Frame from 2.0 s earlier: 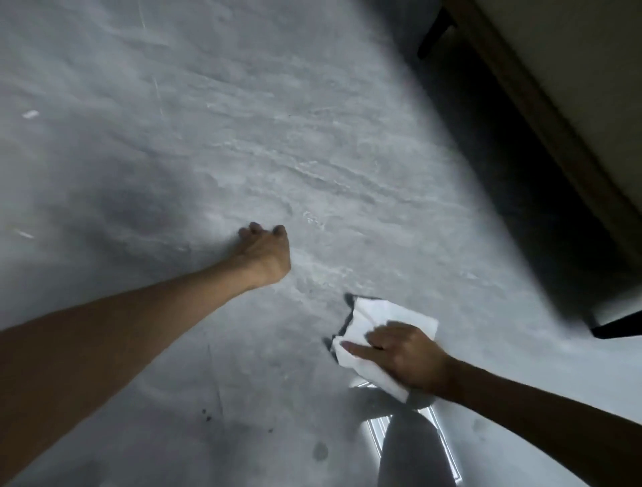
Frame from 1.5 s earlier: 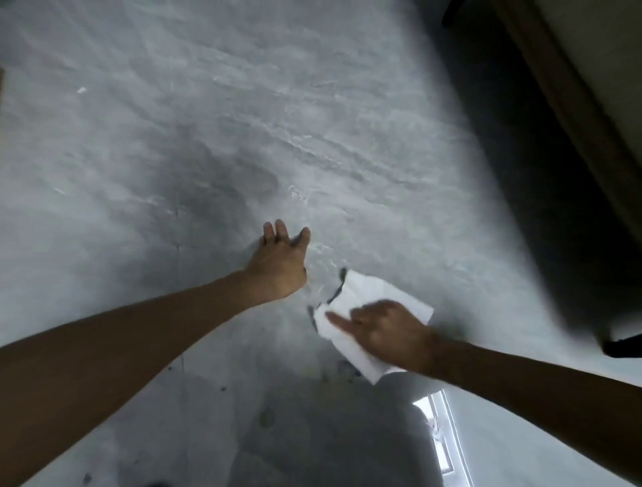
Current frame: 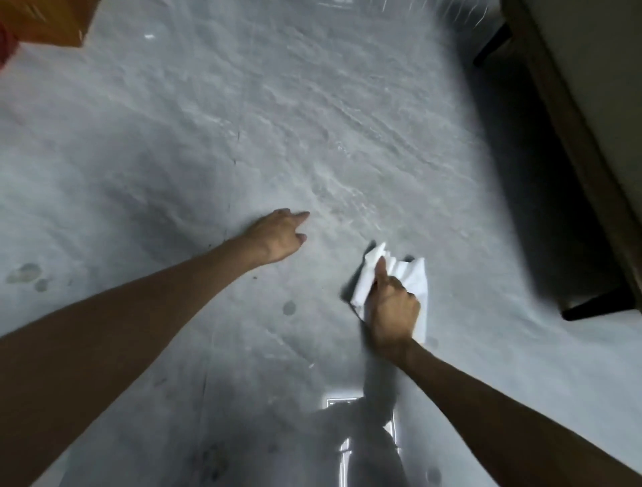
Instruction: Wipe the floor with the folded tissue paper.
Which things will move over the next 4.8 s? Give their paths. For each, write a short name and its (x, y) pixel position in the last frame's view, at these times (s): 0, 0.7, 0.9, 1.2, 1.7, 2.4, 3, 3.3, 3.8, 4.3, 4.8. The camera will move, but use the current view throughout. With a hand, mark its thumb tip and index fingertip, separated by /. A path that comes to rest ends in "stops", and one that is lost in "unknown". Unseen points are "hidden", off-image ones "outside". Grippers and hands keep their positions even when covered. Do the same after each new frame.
white folded tissue paper: (391, 279) (284, 256) (203, 285) (268, 183) (166, 184) outside (138, 362) (188, 246) (112, 249) (263, 249) (338, 253)
left hand: (301, 234)/(302, 210) (146, 291)/(137, 261) (131, 280)/(127, 245) (124, 277)/(132, 246) outside outside outside outside outside (100, 322)/(96, 287) (166, 329)/(165, 291)
right hand: (368, 290)/(372, 259) (275, 268)/(272, 240) (216, 306)/(178, 297) (246, 199)/(243, 169) (154, 190)/(156, 170) outside (148, 365)/(116, 379) (165, 253)/(148, 236) (116, 284)/(87, 269) (253, 271)/(236, 243) (329, 280)/(321, 256)

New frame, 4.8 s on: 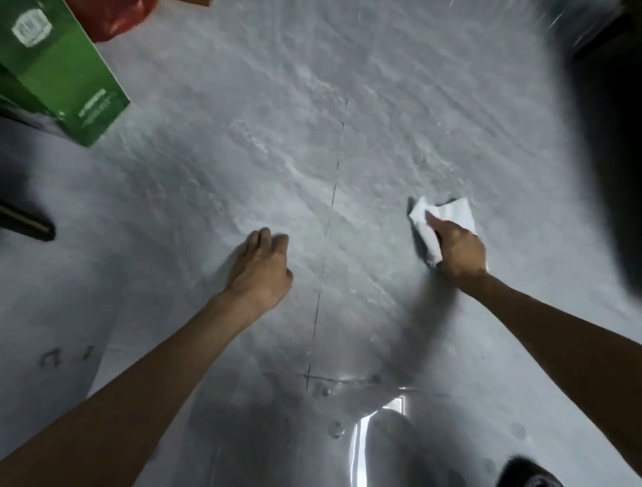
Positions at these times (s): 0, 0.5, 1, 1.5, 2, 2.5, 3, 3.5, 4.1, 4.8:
white folded tissue paper: (443, 219) (520, 245) (450, 341) (474, 363) outside outside outside outside (324, 471) (335, 397)
left hand: (290, 262)/(288, 231) (398, 279)/(405, 247) (446, 284)/(456, 257) (440, 287)/(450, 261) (465, 372)/(470, 332) (467, 402)/(468, 359) (467, 410)/(467, 364) (435, 416)/(438, 378) (243, 416)/(239, 377) (217, 424)/(230, 373)
right hand: (431, 243)/(424, 221) (504, 252)/(489, 246) (453, 360)/(433, 331) (451, 386)/(445, 345) (594, 467)/(606, 425) outside outside outside outside/(294, 481) (338, 416)/(329, 390)

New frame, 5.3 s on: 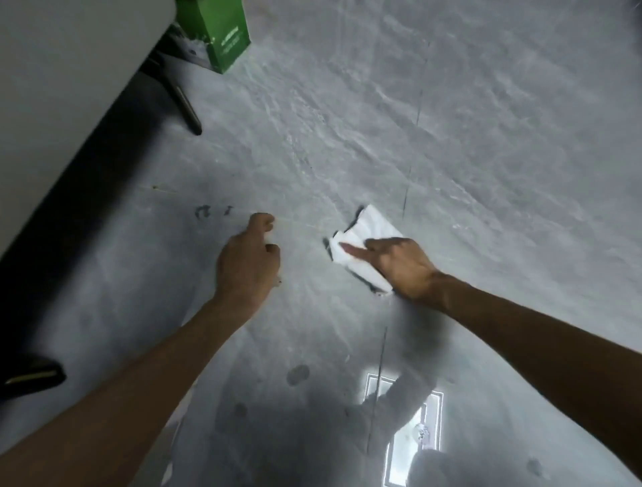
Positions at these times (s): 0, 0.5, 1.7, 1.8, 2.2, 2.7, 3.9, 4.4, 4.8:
white folded tissue paper: (364, 239) (241, 270) (346, 198) (317, 257) (460, 250) (530, 305) outside outside outside
left hand: (265, 244)/(268, 217) (175, 288)/(157, 267) (188, 288)/(171, 261) (215, 278)/(201, 246) (280, 287)/(278, 255) (354, 310)/(347, 317) (483, 361)/(492, 342) (481, 351)/(490, 335) (454, 335)/(465, 321)
right hand: (365, 268)/(341, 244) (259, 271)/(229, 271) (334, 226)/(318, 206) (322, 287)/(299, 260) (453, 267)/(438, 237) (529, 339)/(516, 304) outside outside outside

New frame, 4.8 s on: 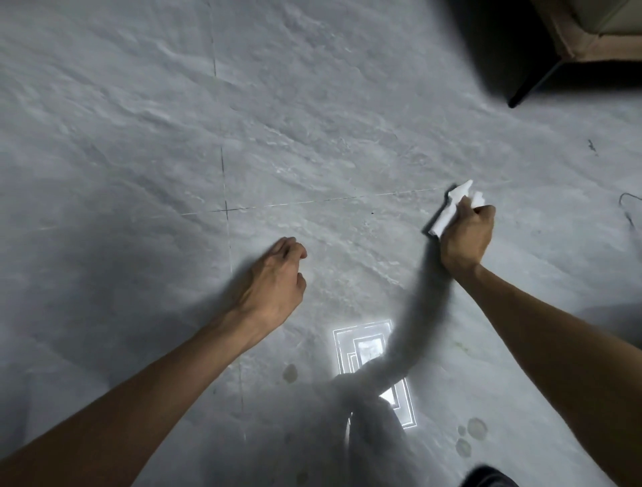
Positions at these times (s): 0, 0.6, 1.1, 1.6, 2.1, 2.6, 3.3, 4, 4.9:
white folded tissue paper: (453, 205) (417, 298) (406, 364) (457, 354) (515, 419) (471, 337) (264, 400) (127, 433) (162, 390)
left hand: (293, 273)/(301, 256) (316, 336)/(316, 292) (336, 349)/(333, 306) (370, 398)/(362, 347) (367, 402)/(362, 348) (347, 400)/(348, 348) (192, 450)/(196, 393) outside outside
right hand: (465, 195)/(462, 210) (411, 296)/(421, 303) (416, 372)/(400, 351) (470, 355)/(462, 354) (493, 429)/(483, 417) (483, 356)/(477, 328) (270, 412)/(263, 395) (122, 417)/(94, 411) (177, 394)/(150, 360)

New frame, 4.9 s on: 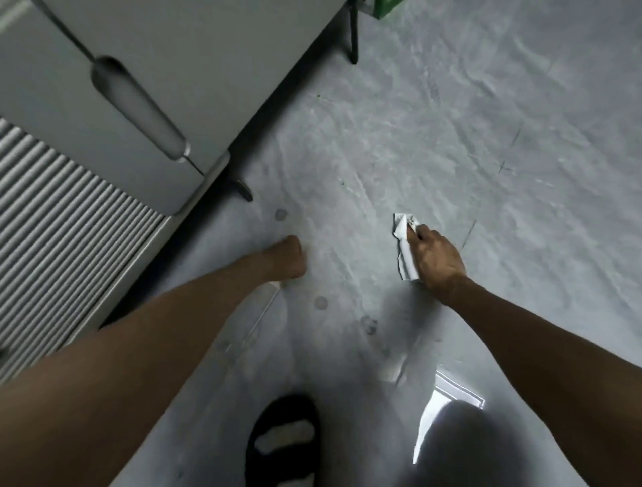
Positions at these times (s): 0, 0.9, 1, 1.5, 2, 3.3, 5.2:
white folded tissue paper: (405, 244) (283, 275) (292, 224) (311, 248) (368, 263) (205, 361) (193, 306)
left hand: (301, 265)/(296, 253) (243, 290)/(237, 271) (245, 296)/(239, 276) (251, 312)/(249, 289) (266, 320)/(266, 294) (173, 381)/(161, 359) (172, 410)/(153, 373)
right hand: (414, 251)/(411, 223) (275, 269)/(271, 264) (287, 213)/(291, 207) (296, 243)/(311, 245) (365, 265)/(373, 262) (207, 354)/(197, 344) (196, 314)/(195, 310)

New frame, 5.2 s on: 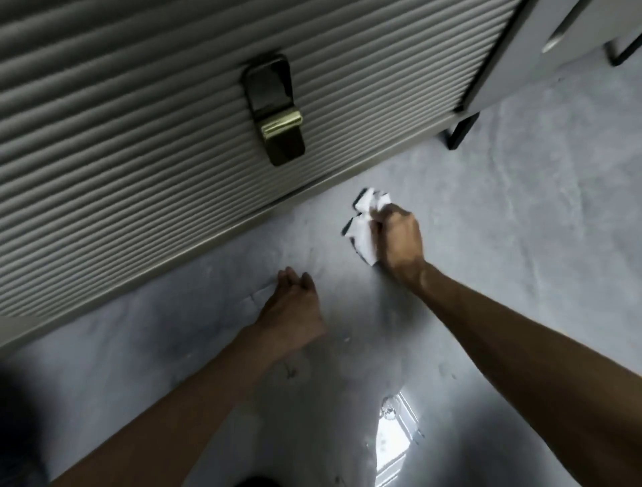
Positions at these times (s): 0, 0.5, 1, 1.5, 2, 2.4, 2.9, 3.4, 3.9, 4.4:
white folded tissue paper: (366, 223) (335, 267) (291, 299) (271, 310) (274, 284) (273, 280) (324, 237) (319, 267) (334, 279) (346, 222)
left hand: (313, 312)/(301, 266) (314, 312)/(303, 267) (253, 296)/(258, 284) (232, 335)/(221, 301) (240, 343)/(228, 306) (249, 336)/(231, 299) (264, 319)/(245, 286) (296, 310)/(285, 273) (294, 305)/(291, 273) (274, 301)/(279, 274)
right hand: (369, 232)/(364, 228) (341, 260)/(336, 259) (320, 285)/(306, 271) (275, 302)/(269, 306) (288, 265)/(286, 260) (294, 263)/(288, 263) (328, 237)/(327, 241) (337, 253)/(329, 258) (329, 277)/(330, 277) (356, 229)/(351, 226)

